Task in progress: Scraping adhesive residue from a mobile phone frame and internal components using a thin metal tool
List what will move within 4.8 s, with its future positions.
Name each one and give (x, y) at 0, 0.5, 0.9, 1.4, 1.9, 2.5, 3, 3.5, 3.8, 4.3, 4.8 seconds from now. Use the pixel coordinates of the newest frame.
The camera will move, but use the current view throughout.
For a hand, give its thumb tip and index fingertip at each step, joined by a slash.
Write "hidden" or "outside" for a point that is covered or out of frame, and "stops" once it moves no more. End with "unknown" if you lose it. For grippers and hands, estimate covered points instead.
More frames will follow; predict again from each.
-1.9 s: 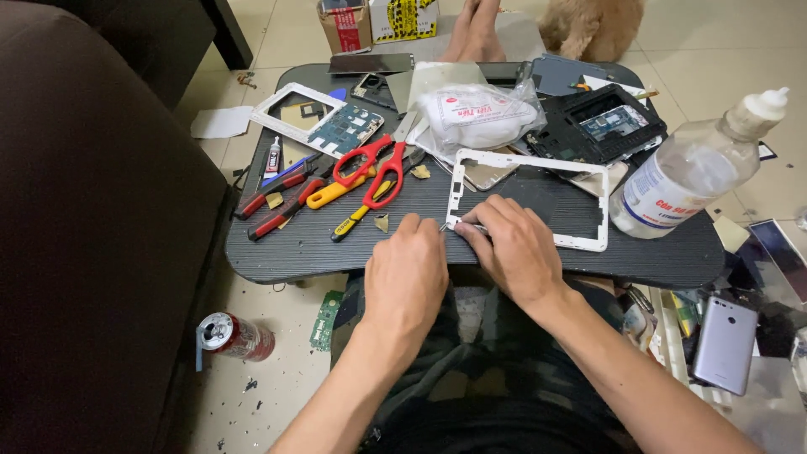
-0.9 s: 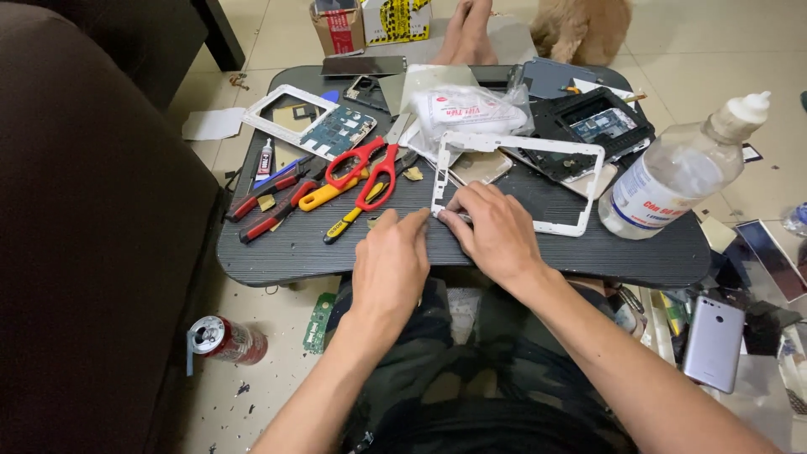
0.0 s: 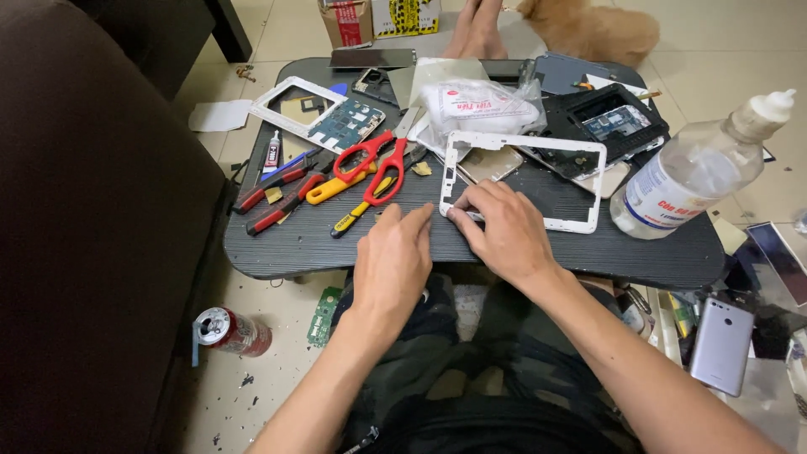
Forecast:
white plastic phone frame: (522, 182) (560, 161) (530, 177) (524, 180) (508, 187) (505, 190) (510, 191) (509, 198) (504, 214) stops
metal tweezers: (416, 201) (403, 193) hidden hidden hidden (400, 199) stops
left hand: (422, 223)/(430, 206) (391, 200)/(396, 181) (412, 172)/(413, 167) (419, 176)/(419, 167) (444, 191)/(438, 189) (429, 234)/(440, 214) (408, 216)/(412, 206) (414, 224)/(418, 212) (427, 234)/(435, 224) (431, 257)/(436, 228) (438, 247)/(434, 212)
right hand: (455, 212)/(460, 214) (484, 181)/(493, 179) (459, 202)/(465, 199) (453, 210)/(464, 207) (446, 222)/(459, 213) (444, 228)/(448, 187) (449, 225)/(462, 184) (441, 243)/(465, 160) (435, 249)/(460, 176) (433, 248)/(462, 174) (441, 249)/(463, 175)

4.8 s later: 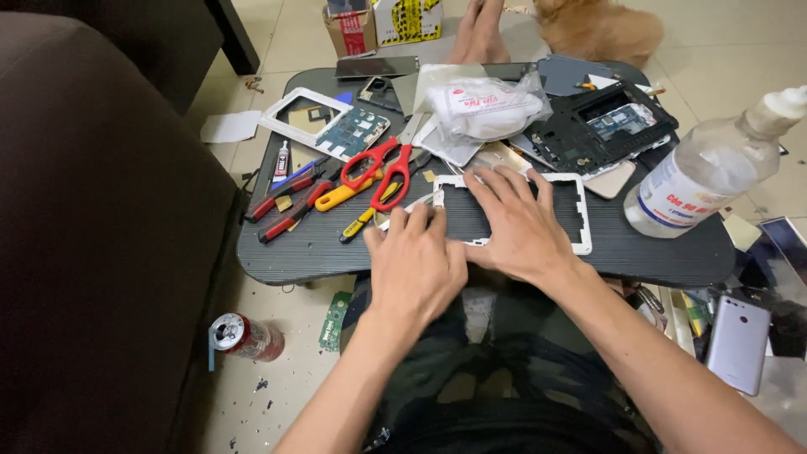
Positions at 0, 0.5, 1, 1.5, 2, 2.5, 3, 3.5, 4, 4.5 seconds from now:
left hand: (445, 247)/(440, 212) (451, 241)/(439, 209) (465, 254)/(441, 223) (478, 248)/(435, 207) (488, 245)/(440, 207) (477, 234)/(439, 200) (474, 232)/(444, 204) (477, 228)/(442, 204) (466, 226)/(439, 204) (464, 226)/(437, 205)
right hand: (448, 249)/(469, 176) (456, 248)/(467, 178) (455, 245)/(468, 176) (457, 254)/(463, 175) (479, 247)/(465, 174) (472, 245)/(468, 181) (470, 238)/(471, 184) (469, 240)/(470, 182) (454, 252)/(474, 180) (452, 254)/(473, 182)

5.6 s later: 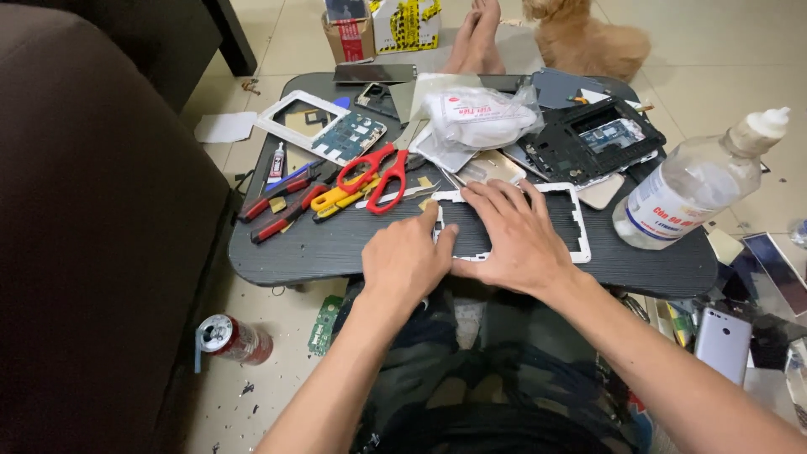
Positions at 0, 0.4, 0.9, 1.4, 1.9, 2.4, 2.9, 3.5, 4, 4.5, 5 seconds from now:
small tan scrap: (426, 206) (426, 217) (442, 224) hidden hidden hidden hidden hidden hidden hidden hidden
left hand: (448, 232)/(430, 210) (450, 242)/(432, 220) (450, 240)/(435, 227) (426, 221)/(429, 214) (430, 218)/(434, 215) (427, 213)/(433, 213) (428, 214)/(425, 211) (422, 211)/(425, 214) (424, 213)/(428, 216) (430, 213)/(430, 213) (434, 219)/(430, 202)

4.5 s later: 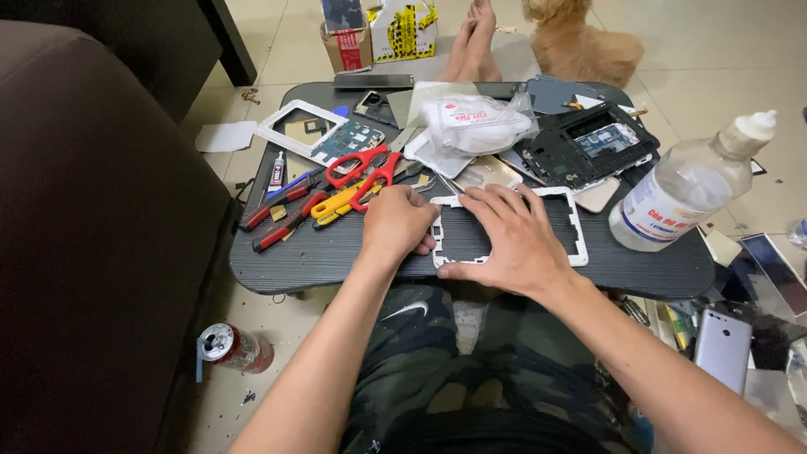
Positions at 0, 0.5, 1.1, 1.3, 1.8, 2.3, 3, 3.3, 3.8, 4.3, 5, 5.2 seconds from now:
white plastic phone frame: (508, 230) (507, 231) (504, 234) (485, 198) (501, 178) (494, 191) (479, 194) (477, 198) (477, 197) (472, 199) (476, 197) (492, 167)
left hand: (430, 216)/(430, 216) (434, 221)/(430, 205) (428, 219)/(428, 202) (412, 206)/(413, 189) (444, 230)/(437, 217) (445, 252)/(442, 242) (438, 231)/(438, 222) (433, 221)/(434, 215) (432, 237)/(434, 236) (432, 211)/(435, 209) (435, 222)/(430, 215) (411, 210)/(418, 200)
right hand: (437, 274)/(460, 198) (437, 275)/(459, 200) (443, 288)/(458, 229) (455, 267)/(478, 211) (521, 192)/(519, 187) (517, 194)/(531, 190) (511, 194)/(515, 197) (507, 196)/(518, 208) (506, 196)/(519, 212) (504, 197)/(516, 212) (509, 196)/(516, 214) (535, 175)/(516, 170)

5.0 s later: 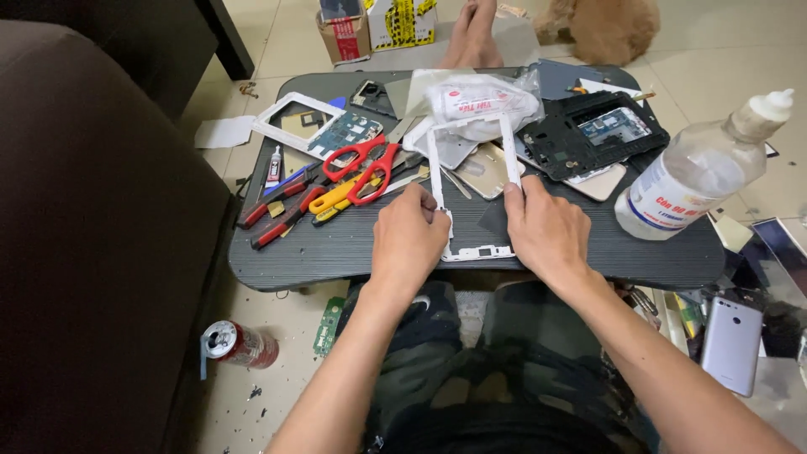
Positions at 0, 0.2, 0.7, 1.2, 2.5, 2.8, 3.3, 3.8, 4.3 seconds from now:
white plastic phone frame: (478, 189) (494, 158) (472, 205) (478, 236) stops
left hand: (436, 217)/(432, 210) (412, 205)/(419, 194) (384, 194)/(391, 183) (430, 235)/(429, 228) (434, 194)/(434, 192) (436, 188)/(436, 194) (436, 192)/(438, 198) (442, 197)/(437, 195) (443, 194)/(450, 189)
right hand: (512, 187)/(520, 205) (539, 165)/(519, 161) (530, 190)/(506, 181) (502, 197)/(525, 174) (480, 192)/(467, 174) (480, 193)/(468, 172) stops

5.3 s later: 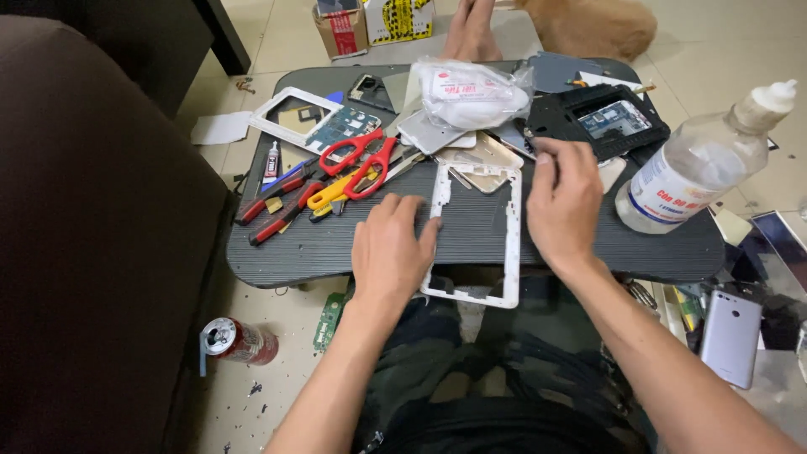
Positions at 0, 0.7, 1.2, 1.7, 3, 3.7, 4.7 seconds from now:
metal tweezers: (393, 173) (416, 174) (412, 190) (419, 193) (425, 210) stops
left hand: (437, 223)/(423, 205) (404, 193)/(395, 180) (399, 203)/(404, 194) (420, 204)/(414, 188) (420, 225)/(418, 215) (426, 227)/(420, 229) (426, 225)/(425, 228)
right hand: (546, 156)/(532, 145) (484, 203)/(499, 172) (484, 195)/(494, 168) (433, 214)/(460, 163) (427, 224)/(460, 162) stops

